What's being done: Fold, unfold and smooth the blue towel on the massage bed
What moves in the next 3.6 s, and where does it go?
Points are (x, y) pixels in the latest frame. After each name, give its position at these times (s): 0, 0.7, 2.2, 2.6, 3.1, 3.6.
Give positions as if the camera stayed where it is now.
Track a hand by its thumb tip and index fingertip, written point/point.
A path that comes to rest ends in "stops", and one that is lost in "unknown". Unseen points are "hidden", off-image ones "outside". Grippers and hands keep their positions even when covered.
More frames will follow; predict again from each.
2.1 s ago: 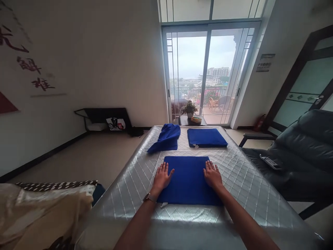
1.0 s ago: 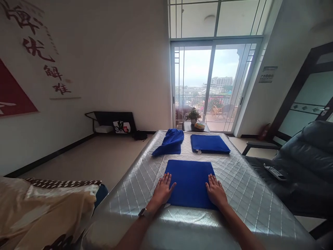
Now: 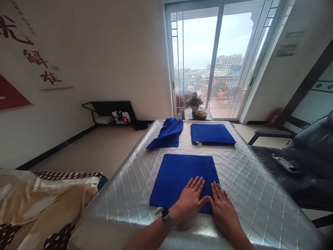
folded blue towel: (185, 181) (187, 183) (213, 166) (213, 113) (213, 134) (212, 134)
left hand: (207, 197)/(205, 180) (165, 211)/(166, 204) (175, 144)/(179, 143) (189, 108)/(190, 109) (195, 142)/(198, 142) (193, 141)/(195, 141)
right hand: (209, 198)/(210, 185) (224, 214)/(219, 214) (249, 149)/(244, 148) (243, 105)/(240, 105) (233, 143)/(230, 142) (233, 144)/(231, 142)

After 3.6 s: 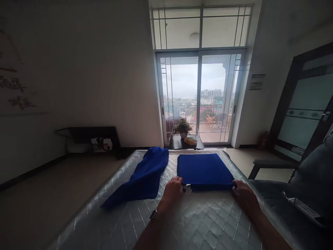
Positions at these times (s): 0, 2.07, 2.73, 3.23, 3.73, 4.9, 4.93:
long blue towel: (143, 175) outside outside outside outside outside outside

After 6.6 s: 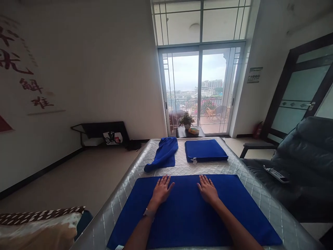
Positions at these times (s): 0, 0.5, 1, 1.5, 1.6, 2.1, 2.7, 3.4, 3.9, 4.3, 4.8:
left hand: (173, 184)/(170, 177) (147, 184)/(142, 178) unknown
right hand: (199, 184)/(200, 176) (233, 184)/(235, 177) (233, 184)/(234, 178) (233, 183)/(232, 176) (223, 182)/(222, 175) (187, 185)/(186, 177) (234, 182)/(236, 176) (190, 192)/(190, 182) (237, 198)/(238, 189) (220, 199)/(221, 188) (206, 212)/(206, 198)

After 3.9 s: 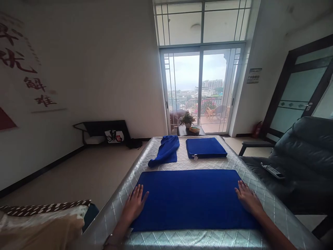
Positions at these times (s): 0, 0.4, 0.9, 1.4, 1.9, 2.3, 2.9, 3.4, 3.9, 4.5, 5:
left hand: (149, 192)/(144, 185) (158, 189)/(153, 181) (178, 202)/(175, 190) (140, 211)/(136, 198) (188, 199)/(185, 187) (160, 204)/(160, 192) (169, 185)/(166, 178) (185, 177)/(182, 170) (150, 177)/(144, 171) stops
right hand: (235, 189)/(236, 181) (220, 189)/(220, 180) (206, 200)/(206, 189) (251, 209)/(251, 198) (199, 198)/(197, 187) (213, 202)/(213, 190) (211, 187)/(210, 179) (194, 177)/(194, 170) (232, 176)/(234, 170) (208, 175)/(208, 168) (206, 176)/(208, 169)

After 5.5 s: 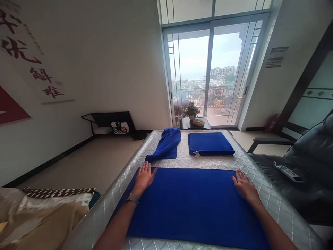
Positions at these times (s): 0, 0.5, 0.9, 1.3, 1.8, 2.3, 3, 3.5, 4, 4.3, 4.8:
left hand: (158, 170)/(152, 164) (180, 175)/(177, 167) (148, 171)/(145, 165) (148, 171)/(145, 165) (148, 170)/(145, 165) (179, 180)/(175, 171) (129, 202)/(131, 190) (192, 212)/(190, 194) (126, 216)/(126, 200) (146, 199)/(144, 187) (164, 209)/(164, 192)
right hand: (233, 178)/(237, 171) (234, 178)/(237, 170) (233, 176)/(236, 170) (184, 178)/(186, 170) (234, 179)/(235, 171) (197, 187)/(198, 176) (253, 203)/(256, 193) (184, 209)/(184, 194) (262, 221)/(263, 207) (234, 210)/(232, 194) (209, 206)/(210, 192)

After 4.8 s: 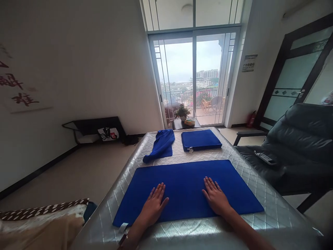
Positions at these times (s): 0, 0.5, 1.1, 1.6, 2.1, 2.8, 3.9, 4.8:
left hand: (166, 200)/(165, 186) (138, 200)/(134, 189) (162, 194)/(157, 183) (136, 203)/(133, 191) (154, 188)/(151, 178) (138, 193)/(132, 186) (155, 172)/(151, 167) (173, 167)/(168, 162)
right hand: (204, 190)/(204, 180) (233, 188)/(234, 179) (204, 186)/(205, 176) (234, 186)/(236, 177) (218, 183)/(218, 174) (231, 183)/(232, 174) (214, 167)/(216, 161) (197, 168)/(198, 161)

